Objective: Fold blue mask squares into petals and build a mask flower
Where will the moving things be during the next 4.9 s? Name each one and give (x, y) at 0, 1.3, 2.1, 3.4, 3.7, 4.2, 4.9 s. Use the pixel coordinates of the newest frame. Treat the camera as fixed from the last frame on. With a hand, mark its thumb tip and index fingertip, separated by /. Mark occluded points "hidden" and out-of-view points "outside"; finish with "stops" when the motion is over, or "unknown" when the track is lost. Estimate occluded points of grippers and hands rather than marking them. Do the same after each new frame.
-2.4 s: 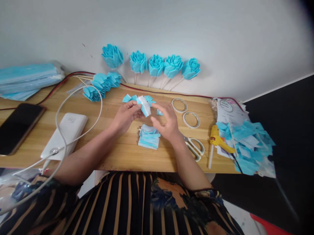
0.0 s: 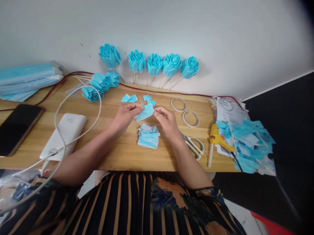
blue and white mask square: (145, 113) (148, 115) (148, 117) (149, 117) (152, 112) (154, 112) (148, 105)
left hand: (144, 107)/(143, 111) (146, 111)/(145, 115) (148, 112)/(146, 117) (151, 113)/(149, 116) (148, 107)/(147, 113) (148, 110)/(144, 115) (147, 103)/(151, 112)
right hand: (154, 112)/(152, 115) (156, 111)/(154, 113) (152, 111)/(153, 113) (154, 110)/(153, 110) (160, 106)/(160, 108) (162, 105)/(162, 106) (151, 113)/(150, 115)

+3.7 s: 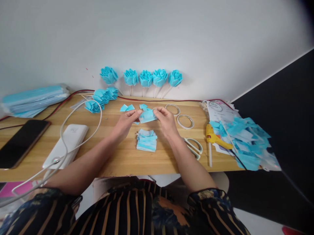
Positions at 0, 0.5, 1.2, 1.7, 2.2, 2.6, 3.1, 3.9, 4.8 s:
blue and white mask square: (147, 116) (149, 115) (143, 110) (141, 109) (143, 110) (144, 111) (144, 112) (148, 115) (145, 119)
left hand: (142, 111)/(142, 118) (143, 114)/(140, 119) (142, 108)/(146, 116) (142, 113)/(141, 115) (144, 114)/(143, 116) (145, 115)/(144, 119) (144, 115)/(141, 121) (147, 117)/(145, 121) (146, 118)/(143, 122)
right hand: (153, 110)/(154, 112) (155, 109)/(155, 110) (146, 116)/(145, 118) (144, 117)/(143, 118) (146, 115)/(147, 116) (147, 115)/(149, 108) (147, 115)/(148, 107) (147, 116)/(146, 106) (148, 117)/(147, 116)

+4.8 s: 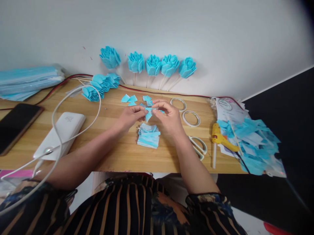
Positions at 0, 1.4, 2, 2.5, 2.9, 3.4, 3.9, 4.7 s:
left hand: (150, 112)/(146, 116) (148, 110)/(145, 115) (150, 109)/(146, 115) (146, 105)/(144, 110) (148, 107)/(145, 112) (152, 110)/(147, 113) (150, 112)/(145, 114) (147, 109)/(143, 112)
right hand: (153, 110)/(152, 109) (153, 111)/(151, 109) (154, 112)/(150, 111) (156, 103)/(152, 104) (148, 111)/(153, 117) (150, 111)/(155, 116) (153, 108)/(153, 111) (200, 88)/(189, 91)

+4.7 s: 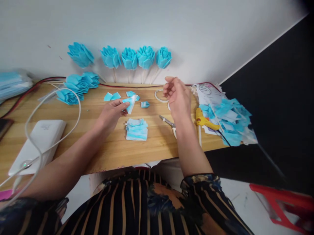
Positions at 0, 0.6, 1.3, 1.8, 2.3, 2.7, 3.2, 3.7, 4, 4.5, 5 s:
blue and white mask square: (130, 104) (137, 107) (136, 109) (136, 108) (137, 109) (136, 109) (135, 109) (136, 108) (136, 110) stops
left hand: (130, 103)/(126, 107) (136, 107)/(132, 112) (138, 109)/(134, 112) (139, 108)/(136, 111) (138, 109)/(133, 112) (138, 109)/(133, 112) (138, 109)/(132, 111) (137, 107)/(133, 111) (139, 110)/(135, 112) stops
right hand: (175, 75)/(166, 79) (160, 116)/(157, 112) (141, 107)/(141, 106) (146, 97)/(140, 102) (144, 103)/(142, 104) (140, 106)/(141, 107) (143, 108)/(138, 108) (149, 100)/(145, 101) (144, 102)/(140, 106) (139, 108)/(140, 108) (139, 110)/(142, 112)

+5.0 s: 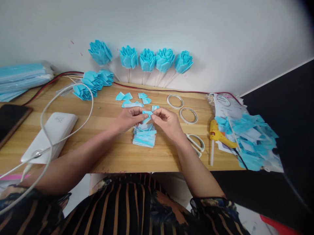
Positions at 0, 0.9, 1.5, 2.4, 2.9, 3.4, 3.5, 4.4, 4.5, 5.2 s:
blue and white mask square: (147, 116) (143, 110) (144, 110) (144, 109) (145, 110) (147, 110) (147, 111) (148, 113) stops
left hand: (151, 117)/(146, 118) (147, 109)/(143, 111) (148, 109)/(146, 110) (148, 110)/(146, 110) (148, 111)/(145, 112) (149, 112)/(147, 113) (150, 112)/(148, 113) (150, 114)/(147, 116) stops
right hand: (151, 116)/(153, 118) (153, 114)/(151, 108) (148, 115)/(145, 115) (147, 116)/(144, 116) (148, 114)/(151, 109) (150, 114)/(152, 115) (150, 114)/(152, 115) (162, 111)/(159, 113) (159, 110)/(158, 116) (151, 114)/(153, 117)

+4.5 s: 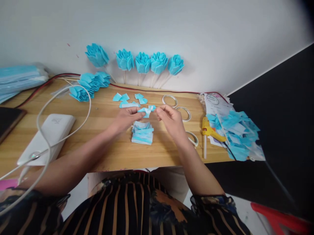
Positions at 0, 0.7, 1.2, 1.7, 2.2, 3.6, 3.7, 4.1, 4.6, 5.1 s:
blue and white mask square: (145, 112) (144, 112) (146, 112) (145, 112) (141, 111) (148, 121) stops
left hand: (147, 113)/(145, 115) (146, 113)/(145, 114) (147, 112)/(146, 114) (148, 112)/(144, 114) (144, 112)/(141, 114) (150, 120)/(144, 124) stops
right hand: (156, 108)/(155, 114) (148, 112)/(150, 116) (149, 111)/(150, 107) (148, 112)/(148, 106) (174, 107)/(172, 102) (172, 124)/(168, 123) (164, 124)/(158, 122) (157, 122)/(149, 121) (156, 123)/(150, 122) (155, 121)/(149, 121)

